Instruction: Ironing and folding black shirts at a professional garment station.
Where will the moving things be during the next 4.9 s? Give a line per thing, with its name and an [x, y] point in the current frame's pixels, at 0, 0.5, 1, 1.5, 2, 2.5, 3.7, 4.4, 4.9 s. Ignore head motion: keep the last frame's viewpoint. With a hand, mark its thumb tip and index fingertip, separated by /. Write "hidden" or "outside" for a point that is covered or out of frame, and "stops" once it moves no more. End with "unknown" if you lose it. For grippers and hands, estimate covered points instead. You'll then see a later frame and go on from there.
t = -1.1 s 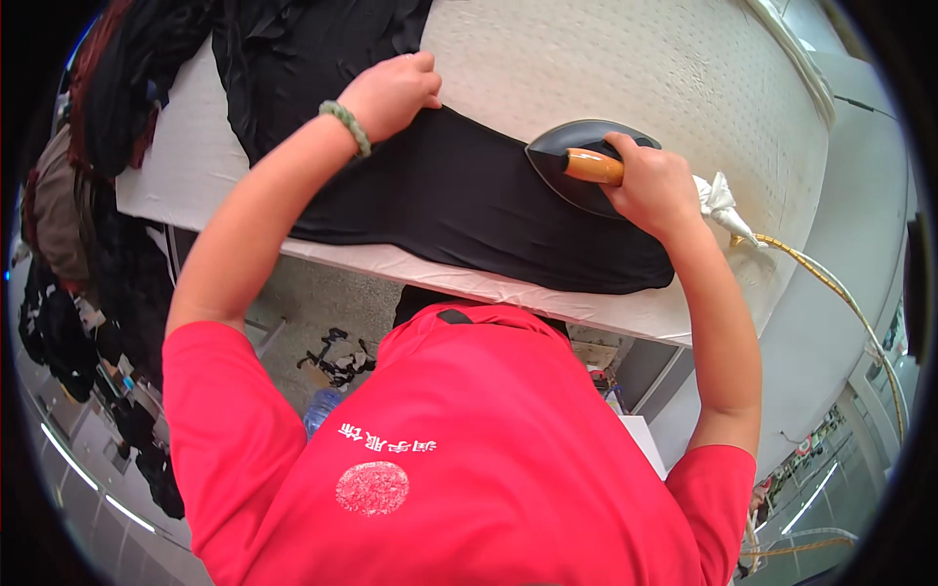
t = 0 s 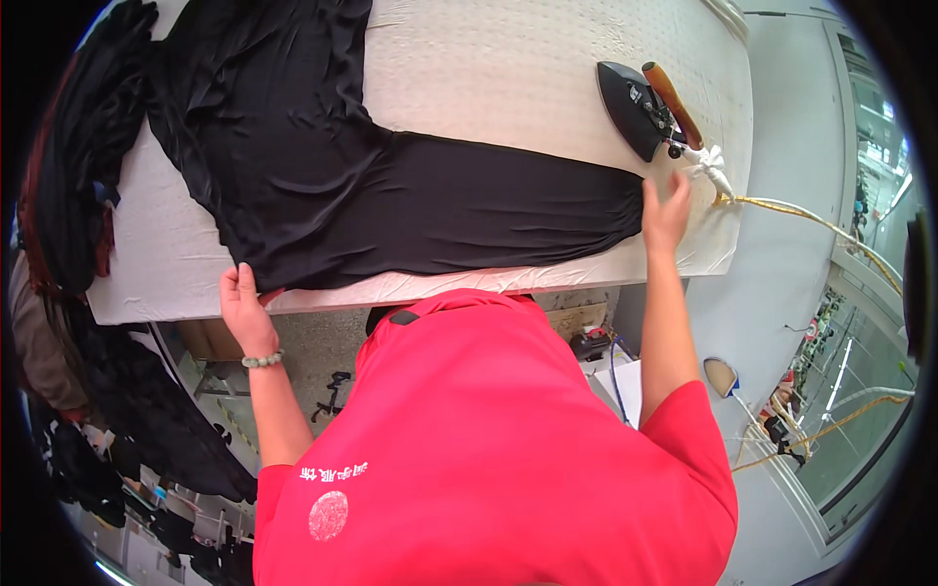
black long-sleeved shirt: [300, 146] [546, 4] [384, 156] [392, 180] [377, 193] [361, 174] [381, 162] [270, 282] [366, 214]
steam iron with wooden handle: [642, 107] [642, 107] [642, 107] [633, 104] [495, 169] [407, 227] [681, 156] [695, 171] [695, 171]
right hand: [648, 176]/[668, 171] [774, 100]/[758, 92] [676, 206]/[679, 214] [653, 106]/[674, 86] [512, 164]/[528, 139] [435, 253]/[434, 217] [694, 155]/[700, 153] [657, 199]/[653, 182] [677, 222]/[668, 220]

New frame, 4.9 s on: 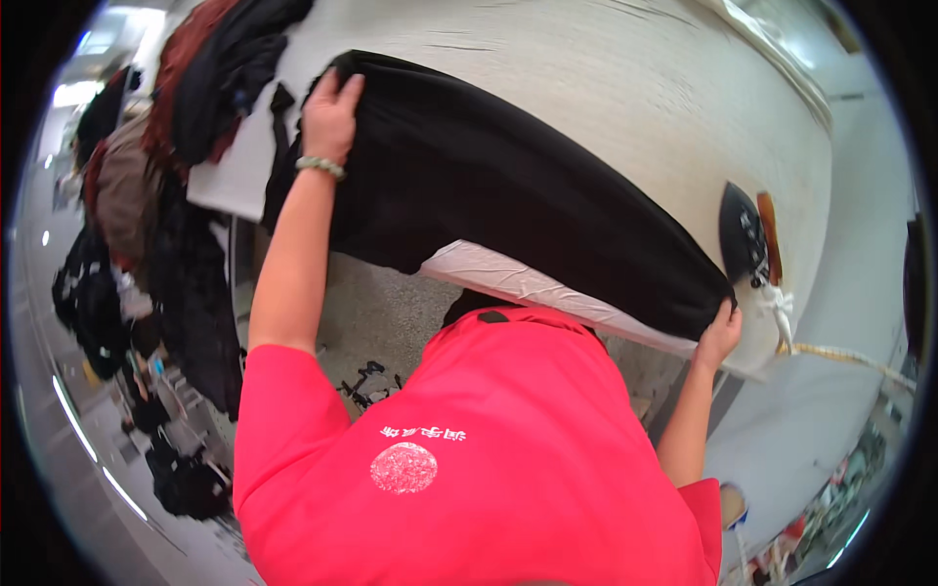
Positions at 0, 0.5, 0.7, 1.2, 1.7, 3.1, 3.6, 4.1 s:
black long-sleeved shirt: [425, 176] [478, 173] [481, 170] [442, 161] [449, 154] [490, 320] [350, 290] outside
steam iron with wooden handle: [749, 237] [744, 226] [747, 231] [515, 127] [530, 142] [763, 197] stops
left hand: [353, 76]/[345, 63] [482, 66]/[467, 50] [486, 63]/[473, 51] [492, 59]/[477, 54] [494, 59]/[498, 57] outside [142, 496]/[135, 445] unknown
right hand: [727, 298]/[720, 297] [753, 243]/[775, 241] [756, 228]/[768, 236] [542, 163]/[547, 126] [545, 183]/[557, 149] [570, 75]/[579, 67] [781, 157]/[775, 150] [872, 312]/[873, 296]

